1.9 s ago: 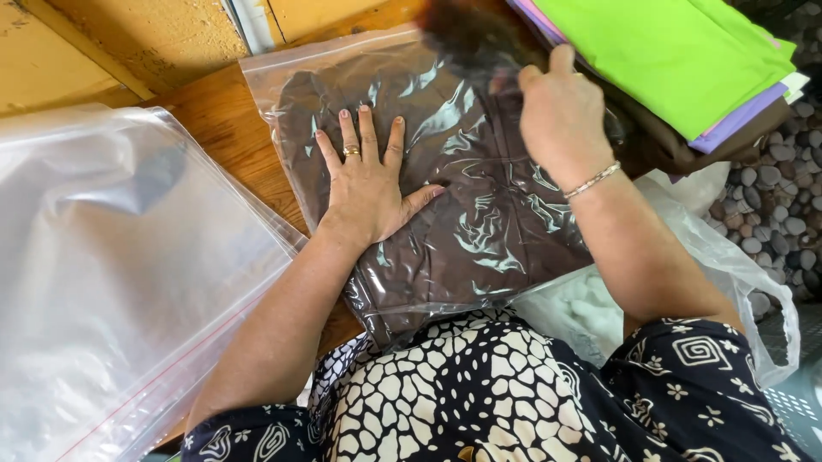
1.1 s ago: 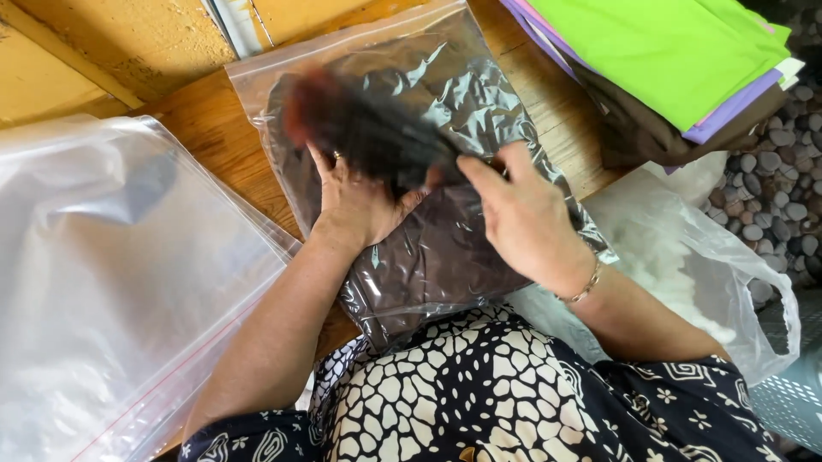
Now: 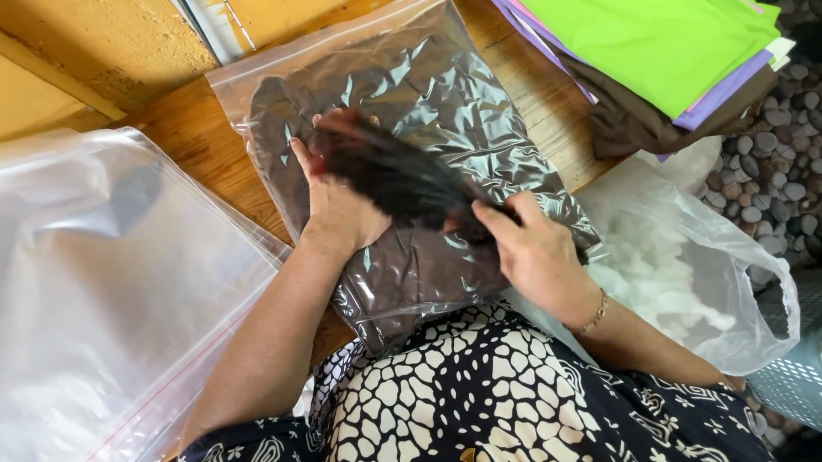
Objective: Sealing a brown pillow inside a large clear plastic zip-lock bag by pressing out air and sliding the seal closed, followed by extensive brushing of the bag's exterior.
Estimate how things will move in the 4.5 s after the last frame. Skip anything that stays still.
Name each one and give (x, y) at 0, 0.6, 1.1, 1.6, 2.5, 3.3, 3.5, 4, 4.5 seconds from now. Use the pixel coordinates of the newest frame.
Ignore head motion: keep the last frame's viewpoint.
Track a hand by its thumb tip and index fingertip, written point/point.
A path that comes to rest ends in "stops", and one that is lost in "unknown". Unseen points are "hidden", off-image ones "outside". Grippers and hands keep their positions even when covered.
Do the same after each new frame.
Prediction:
brown pillow in clear zip-lock bag: (401, 173) (401, 173) (401, 173) (401, 173) (393, 158) (387, 142) (393, 139) (401, 146) (395, 139)
black and red feather duster: (421, 190) (445, 144) (434, 132) (527, 86) (527, 86) (527, 86) (531, 81) (419, 153) (537, 101)
left hand: (409, 195)/(373, 120) (425, 182)/(384, 129) (426, 181)/(376, 134) (382, 149)/(368, 117) (340, 138)/(310, 122) (428, 174)/(387, 120) (423, 172)/(384, 120) (369, 187)/(311, 114) (444, 195)/(394, 123)
right hand: (506, 220)/(483, 207) (516, 187)/(498, 162) (498, 176)/(487, 153) (509, 137)/(544, 85) (483, 128)/(489, 105) (530, 126)/(536, 114) (555, 119)/(572, 107) (493, 206)/(481, 174) (583, 141)/(567, 110)

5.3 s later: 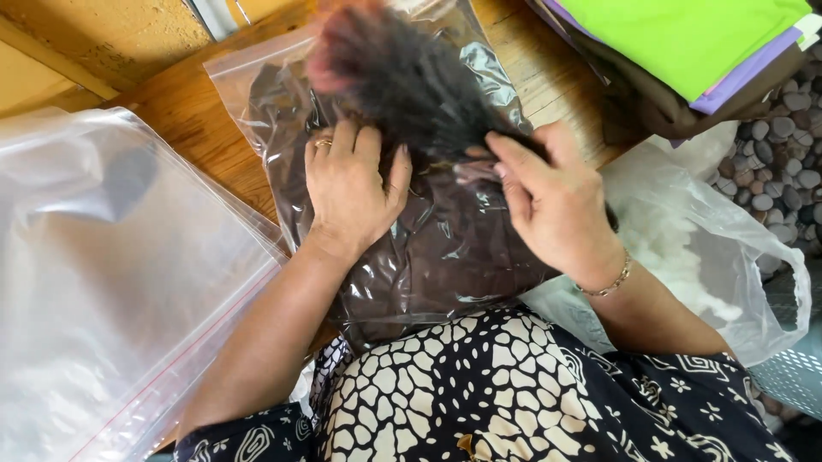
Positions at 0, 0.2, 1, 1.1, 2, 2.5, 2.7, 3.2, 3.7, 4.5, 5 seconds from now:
brown pillow in clear zip-lock bag: (405, 180) (405, 175) (412, 172) (406, 171) (404, 170) (412, 170) (412, 170) (404, 128) (408, 143) (399, 144) (376, 128)
black and red feather duster: (443, 109) (460, 109) (473, 46) (405, 103) (425, 62) (521, 52) (548, 61) (548, 61) (548, 61) (411, 113) (520, 60)
left hand: (409, 161)/(377, 160) (421, 165)/(375, 111) (428, 165)/(389, 113) (424, 166)/(403, 126) (426, 168)/(389, 122) (389, 134)/(368, 101) (389, 143)/(318, 96) (320, 106)/(267, 56) (432, 173)/(407, 117) (422, 189)/(397, 173) (430, 171)/(398, 137)
right hand: (507, 167)/(490, 143) (511, 154)/(493, 137) (516, 125)/(494, 95) (463, 163)/(441, 138) (495, 129)/(486, 102) (537, 86)/(561, 55) (496, 130)/(540, 130) (487, 105)/(513, 68) (442, 219)/(443, 155) (498, 193)/(486, 155) (553, 131)/(543, 101)

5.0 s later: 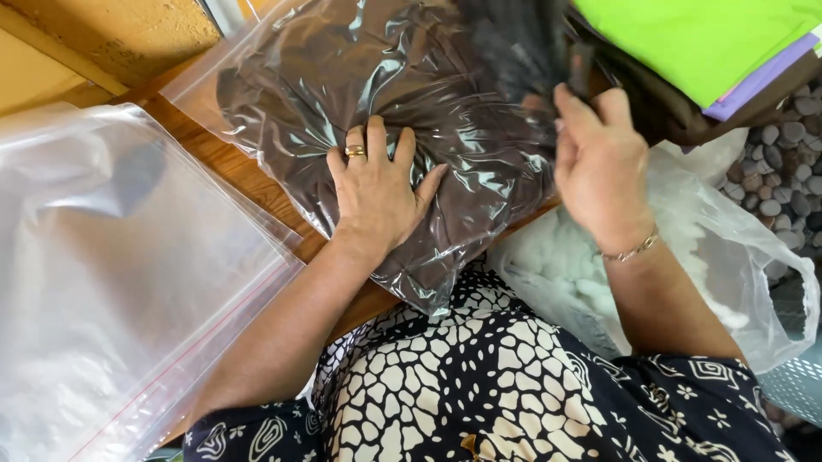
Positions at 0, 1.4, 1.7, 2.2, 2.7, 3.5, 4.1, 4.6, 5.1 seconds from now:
brown pillow in clear zip-lock bag: (385, 128) (353, 154) (359, 156) (362, 159) (362, 158) (365, 156) (365, 157) (362, 156) (371, 151)
black and red feather duster: (533, 64) (432, 122) (513, 57) (511, 66) (480, 55) (500, 79) (530, 48) (529, 60) (548, 73)
left hand: (438, 172)/(407, 137) (454, 185)/(415, 155) (452, 186)/(416, 131) (455, 189)/(418, 134) (459, 193)/(418, 150) (462, 195)/(429, 137) (426, 171)/(409, 132) (432, 166)/(379, 116) (390, 168)/(393, 156)
right hand: (562, 134)/(552, 104) (492, 152)/(479, 134) (551, 105)/(540, 82) (543, 123)/(545, 102) (527, 140)/(512, 105) (545, 139)/(529, 110) (566, 96)/(558, 61) (570, 122)/(559, 92) (519, 46)/(530, 10)

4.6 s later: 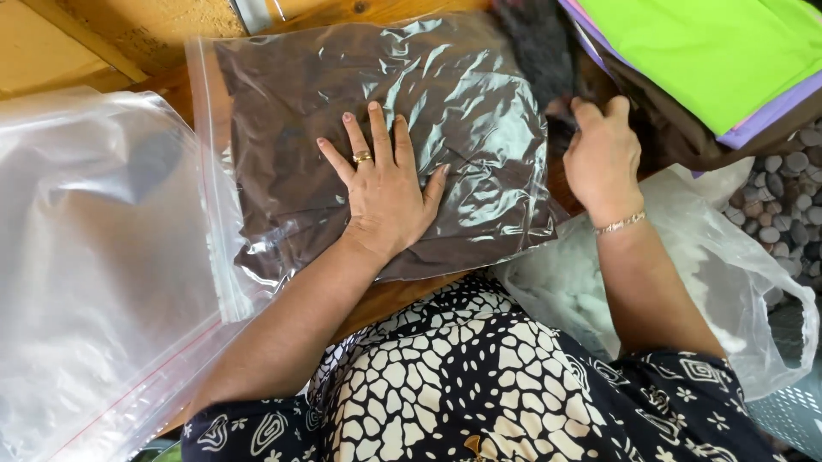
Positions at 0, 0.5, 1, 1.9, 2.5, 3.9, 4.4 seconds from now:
brown pillow in clear zip-lock bag: (379, 154) (389, 150) (391, 147) (398, 138) (398, 138) (358, 174) (362, 169)
black and red feather duster: (550, 71) (569, 82) stops
left hand: (446, 168)/(397, 117) (405, 168)/(409, 157) (392, 153)/(393, 150) (543, 408)/(542, 312) (514, 193)/(521, 179) (404, 201)/(382, 163) (356, 123)/(334, 89)
right hand: (581, 135)/(572, 106) (537, 59)/(549, 25) (458, 73)/(499, 56) (334, 335)/(282, 297) (386, 210)/(351, 184) (425, 181)/(423, 134) (357, 113)/(357, 71)

